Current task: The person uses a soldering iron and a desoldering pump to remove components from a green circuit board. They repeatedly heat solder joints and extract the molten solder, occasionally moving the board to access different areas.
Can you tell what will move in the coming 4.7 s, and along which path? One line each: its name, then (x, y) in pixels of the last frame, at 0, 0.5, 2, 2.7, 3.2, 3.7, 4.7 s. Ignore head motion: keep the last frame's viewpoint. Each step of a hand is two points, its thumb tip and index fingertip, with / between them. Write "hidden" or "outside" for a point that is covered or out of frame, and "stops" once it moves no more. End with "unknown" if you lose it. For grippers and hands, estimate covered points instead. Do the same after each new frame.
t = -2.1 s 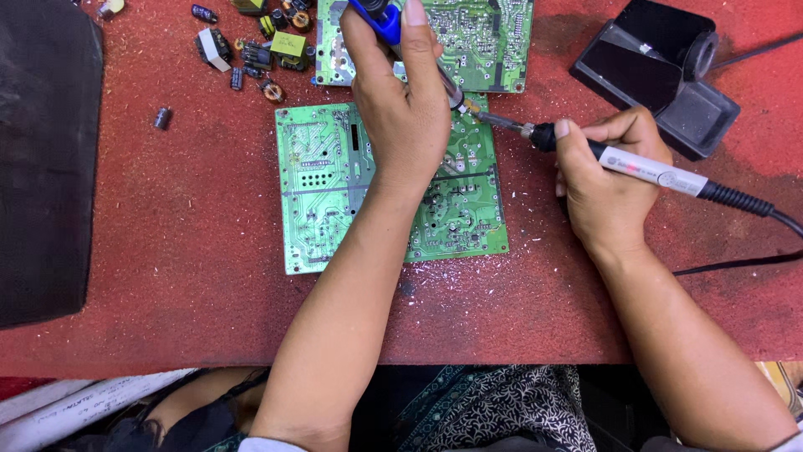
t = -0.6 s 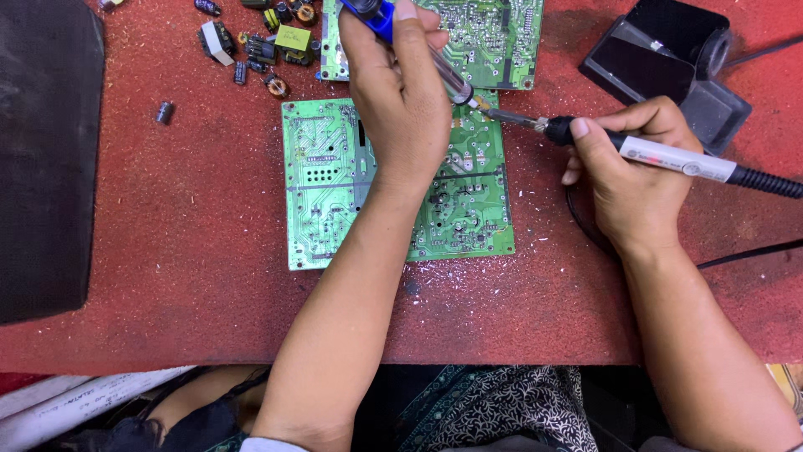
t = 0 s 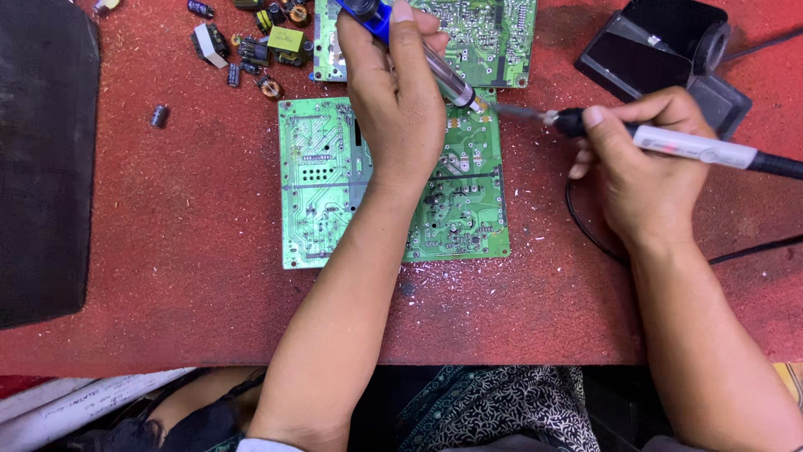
soldering iron with white and black handle: (649, 138) (702, 125) (651, 130) (652, 130) (650, 131) (646, 128) (650, 124)
blue and silver desoldering pump: (401, 35) (485, 33) (359, 60) (371, 42) (379, 41) (379, 41) (389, 43)
left hand: (399, 14)/(399, 11) (515, 36)/(503, 0) (295, 7)/outside (321, 13)/outside (336, 19)/outside (338, 21)/outside (349, 25)/outside
right hand: (591, 107)/(620, 121) (650, 85)/(679, 104) (593, 100)/(616, 117) (594, 100)/(617, 116) (590, 102)/(612, 117) (590, 97)/(611, 118) (596, 91)/(615, 118)

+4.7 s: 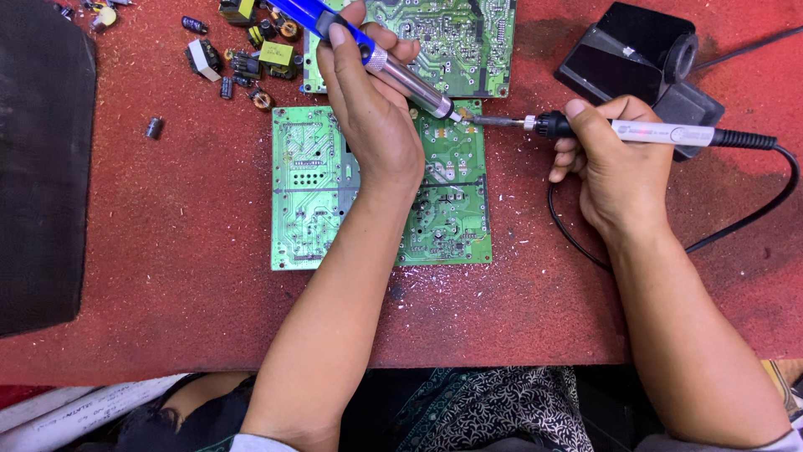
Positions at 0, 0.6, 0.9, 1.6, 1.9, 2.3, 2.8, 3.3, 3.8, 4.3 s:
soldering iron with white and black handle: (625, 131) (626, 133) (623, 136) (619, 143) (657, 122) (675, 119) (638, 126) (632, 127) (630, 132) (606, 165)
blue and silver desoldering pump: (374, 58) (374, 58) (375, 57) (385, 55) (419, 47) (462, 22) (330, 79) (336, 69) (368, 54) (375, 54)
left hand: (335, 42)/(357, 13) (336, 42)/(359, 13) (337, 41)/(359, 12) (348, 41)/(373, 10) (427, 27)/(421, 8) (489, 25)/outside outside/(334, 66) (282, 18)/(321, 8) (320, 28)/(356, 4) (338, 25)/(359, 11)
right hand: (573, 100)/(592, 126) (571, 103)/(593, 124) (559, 107)/(584, 129) (548, 124)/(574, 129) (598, 94)/(617, 108) (619, 87)/(636, 103) (577, 104)/(596, 117) (575, 105)/(593, 119) (568, 111)/(591, 122) (547, 133)/(566, 141)

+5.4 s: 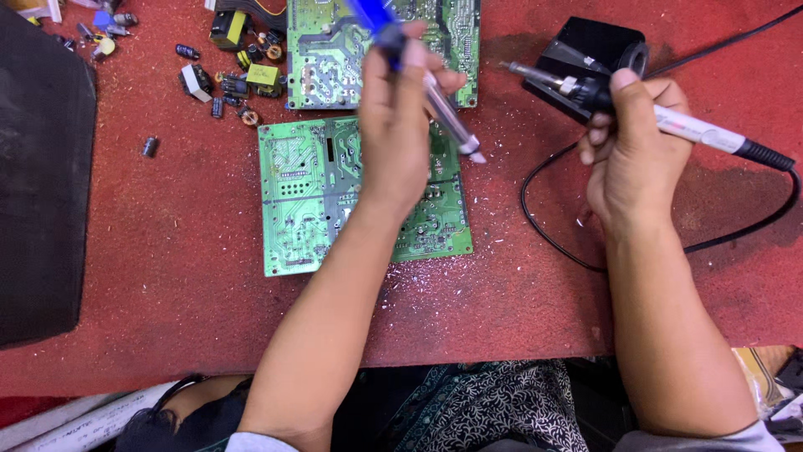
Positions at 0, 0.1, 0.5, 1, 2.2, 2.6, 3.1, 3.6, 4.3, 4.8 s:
soldering iron with white and black handle: (662, 118) (651, 120) (586, 136) (579, 138) (576, 137) (579, 133) (621, 120) (628, 118) (587, 126) (574, 126)
blue and silver desoldering pump: (414, 72) (392, 69) (301, 65) (336, 72) (361, 67) (359, 66) (380, 60) (388, 60) (319, 93) (327, 69)
left hand: (413, 53)/(421, 28) (397, 48)/(394, 24) (277, 50)/(284, 30) (286, 55)/(313, 30) (321, 47)/(347, 27) (317, 48)/(342, 26) (375, 40)/(385, 29) (398, 40)/(404, 30) (279, 42)/(290, 50) (282, 48)/(293, 22)
right hand: (626, 74)/(636, 103) (611, 79)/(624, 105) (536, 108)/(555, 128) (530, 111)/(550, 130) (525, 108)/(548, 136) (529, 104)/(552, 134) (576, 87)/(593, 115) (587, 83)/(602, 112) (540, 100)/(559, 124) (528, 101)/(544, 124)

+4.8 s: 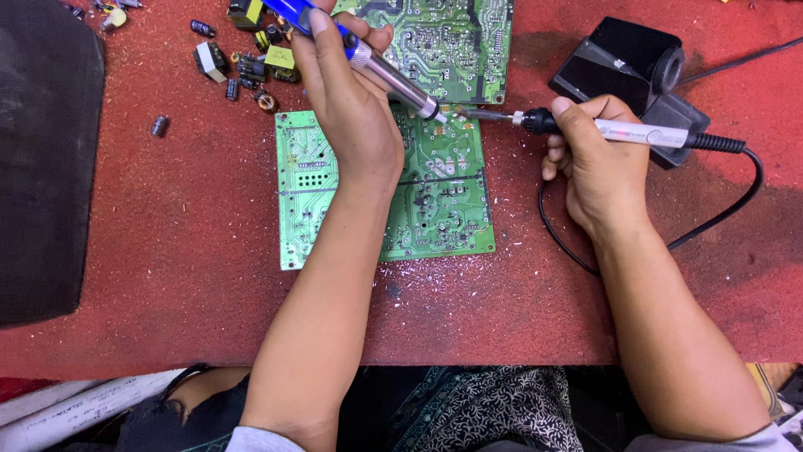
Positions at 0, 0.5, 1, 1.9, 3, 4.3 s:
soldering iron with white and black handle: (606, 129) (604, 129) (603, 132) (576, 165) (598, 128) (599, 130)
blue and silver desoldering pump: (359, 54) (370, 37) (386, 44) (380, 51) (377, 52) (375, 56)
left hand: (314, 28)/(327, 1) (327, 8)/(347, 6) (353, 15)/(366, 15) (344, 20)/(357, 23) (338, 22)/(351, 16) (337, 26)/(350, 19)
right hand: (559, 100)/(575, 126) (557, 101)/(573, 125) (551, 102)/(572, 127) (521, 138)/(539, 141) (555, 96)/(570, 125) (556, 100)/(575, 126)

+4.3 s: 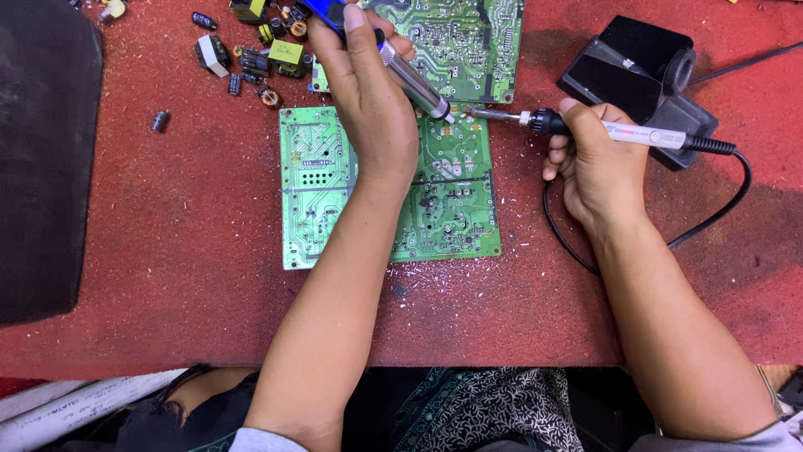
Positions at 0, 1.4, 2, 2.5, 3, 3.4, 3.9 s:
soldering iron with white and black handle: (609, 131) (616, 130) (616, 136) (616, 138) (614, 141) (607, 153) (611, 148)
blue and silver desoldering pump: (385, 53) (395, 53) (400, 53) (400, 53) stops
left hand: (347, 21)/(360, 14) (367, 21)/(375, 5) (372, 22)/(379, 1) (373, 23)/outside (376, 27)/(381, 1) stops
right hand: (565, 100)/(585, 126) (571, 102)/(586, 128) (568, 105)/(588, 134) (565, 108)/(589, 133) (564, 111)/(582, 137) (556, 120)/(577, 143) (563, 117)/(581, 141)

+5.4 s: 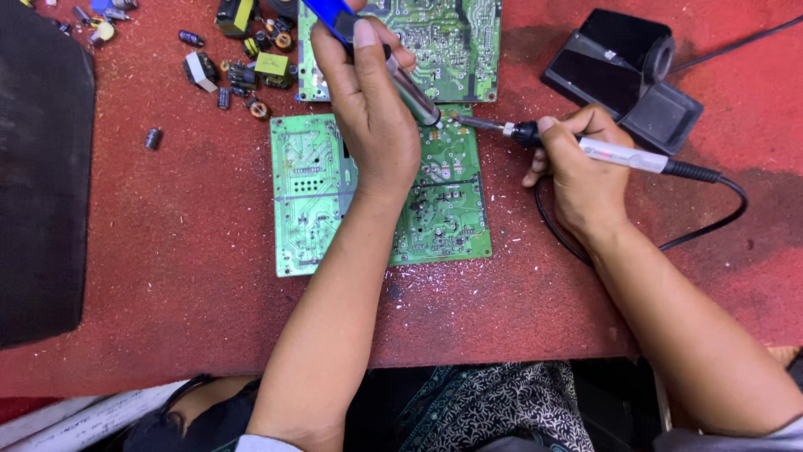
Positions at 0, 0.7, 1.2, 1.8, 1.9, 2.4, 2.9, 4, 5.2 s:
soldering iron with white and black handle: (590, 148) (588, 148) (590, 147) (592, 144) (594, 144) (595, 142) (597, 142) (635, 131) (650, 123)
blue and silver desoldering pump: (384, 60) (364, 46) (387, 23) (389, 32) (392, 34) (391, 35) (392, 36) (447, 31) (494, 87)
left hand: (357, 36)/(364, 11) (326, 17)/outside outside outside outside outside outside (470, 19)/outside (495, 39)/(515, 13)
right hand: (545, 119)/(562, 141) (541, 120)/(557, 140) (542, 120)/(558, 138) (548, 117)/(563, 136) (550, 116)/(563, 135) (552, 115)/(564, 133) (554, 114)/(566, 135) (597, 98)/(609, 122) (608, 90)/(619, 115)

